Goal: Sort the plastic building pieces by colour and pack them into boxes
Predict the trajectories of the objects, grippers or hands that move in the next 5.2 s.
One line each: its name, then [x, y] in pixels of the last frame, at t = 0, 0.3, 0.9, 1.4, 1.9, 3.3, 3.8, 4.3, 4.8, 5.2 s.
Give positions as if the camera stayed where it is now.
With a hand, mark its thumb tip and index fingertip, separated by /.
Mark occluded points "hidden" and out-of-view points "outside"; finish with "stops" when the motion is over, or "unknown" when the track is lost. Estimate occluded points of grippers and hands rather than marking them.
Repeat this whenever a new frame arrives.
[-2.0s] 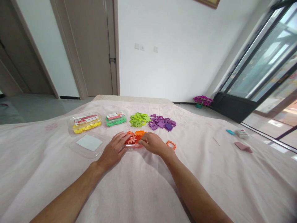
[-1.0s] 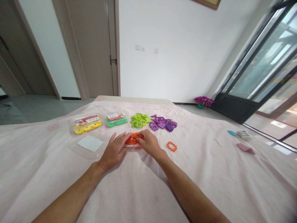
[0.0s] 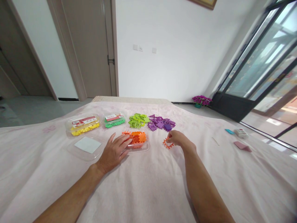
orange square frame piece: [168, 143] [157, 130] [149, 133] [148, 134] hidden hidden hidden hidden hidden hidden
solid orange square piece: [142, 137] [142, 137] [142, 137] [142, 137] [142, 137] [141, 135] [137, 133] [136, 131] [138, 130] [138, 136]
left hand: [127, 150]/[133, 141] [127, 151]/[133, 141] [128, 151]/[132, 140] [132, 155]/[137, 142] [131, 148]/[134, 135] [127, 142]/[129, 132] [125, 141]/[127, 132] [124, 140]/[126, 131] stops
right hand: [169, 143]/[169, 140] [156, 129]/[157, 129] [151, 132]/[148, 127] [150, 135]/[147, 125] [145, 133]/[142, 125] [145, 136]/[141, 135] [141, 137]/[139, 140] [141, 136]/[138, 137] [142, 130]/[139, 130] [141, 134]/[139, 137]

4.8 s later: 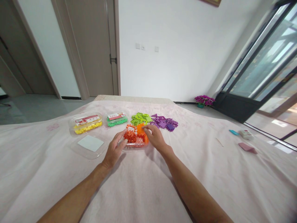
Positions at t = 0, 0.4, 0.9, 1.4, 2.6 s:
left hand: [126, 140]/[128, 130] [126, 139]/[128, 130] [128, 141]/[129, 130] [129, 142]/[131, 131] [131, 142]/[134, 135]
right hand: [145, 130]/[141, 130] [144, 133]/[142, 136] [144, 136]/[146, 134] [149, 137]/[146, 134] [141, 137]/[137, 135]

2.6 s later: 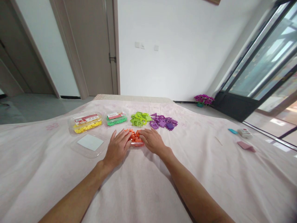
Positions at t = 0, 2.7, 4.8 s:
clear lid with printed label: [90, 143] [96, 149] [135, 137]
left hand: [131, 141]/[134, 134] [84, 139]/[80, 138] [125, 132]/[124, 132]
right hand: [140, 136]/[137, 134] [155, 134]/[152, 129] unknown

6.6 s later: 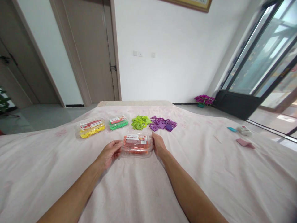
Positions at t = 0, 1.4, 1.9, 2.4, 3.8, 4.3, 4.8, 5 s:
clear box of orange pieces: [136, 148] [136, 148] [135, 142] [114, 130] [83, 125] stops
clear lid with printed label: [136, 141] [136, 141] [135, 136] [113, 126] [81, 120] stops
clear plastic box: hidden hidden hidden hidden hidden hidden [59, 164] [103, 159]
plain clear plastic lid: hidden hidden hidden hidden hidden hidden [59, 158] [103, 153]
left hand: [123, 143]/[122, 143] [123, 145]/[121, 143] [127, 141]/[125, 135] [107, 132]/[107, 131] unknown
right hand: [151, 133]/[151, 138] [148, 134]/[150, 138] [149, 134]/[147, 136] [146, 137]/[143, 138] [144, 141]/[140, 141] [143, 142]/[140, 142] [143, 141]/[140, 142] [143, 139]/[140, 141]

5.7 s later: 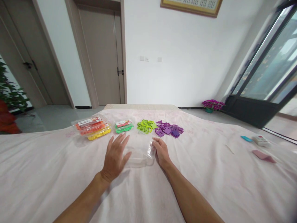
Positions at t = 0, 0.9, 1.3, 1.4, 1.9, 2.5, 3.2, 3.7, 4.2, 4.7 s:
clear plastic box: [135, 155] [130, 157] [129, 153] [129, 152] [129, 153] [129, 152] [127, 148] stops
plain clear plastic lid: [137, 148] [150, 133] [176, 119] [177, 123] [169, 128] [164, 120] [158, 130] [157, 130] [155, 136] [176, 138]
pile of purple building pieces: [169, 129] [169, 129] [169, 129] [169, 129] [165, 135] [165, 146] [165, 146] [166, 150] [165, 151] [163, 166]
left hand: [131, 153]/[130, 138] [118, 145]/[121, 140] [117, 143]/[119, 138] [117, 143]/[119, 138] [118, 143]/[119, 138] [118, 142]/[119, 138] [115, 142]/[115, 137] stops
right hand: [154, 142]/[153, 139] [158, 138]/[154, 136] [186, 122]/[185, 121] [186, 123]/[184, 122] [183, 132]/[179, 130] [169, 121]/[169, 121] [172, 131]/[168, 128] [169, 130]/[166, 129] [167, 137]/[163, 135] [184, 139]/[181, 136]

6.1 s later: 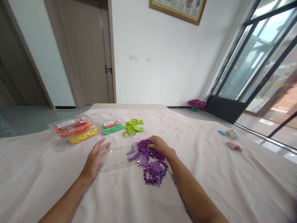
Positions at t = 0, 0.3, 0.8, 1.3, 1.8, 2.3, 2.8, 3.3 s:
clear plastic box: [119, 157] [120, 157] [122, 158] [122, 160] [125, 155] [120, 153] [124, 156] [124, 156]
purple square window piece: [148, 144] [148, 137] [144, 132] [122, 155] [122, 155] [114, 152] [119, 155] [119, 155]
purple square lattice piece: hidden hidden hidden hidden hidden [144, 142] [142, 132] [127, 152]
left hand: [105, 146]/[105, 139] [107, 148]/[107, 140] [109, 148]/[110, 139] [112, 152]/[115, 141] [119, 164]/[124, 159] [114, 159]/[116, 159] [117, 163]/[121, 163] [117, 162]/[119, 164]
right hand: [149, 146]/[146, 141] [151, 137]/[148, 134] [148, 132]/[146, 127] [127, 147]/[123, 142] [148, 139]/[144, 136] [144, 147]/[144, 144] [145, 132]/[143, 128] [144, 139]/[141, 137]

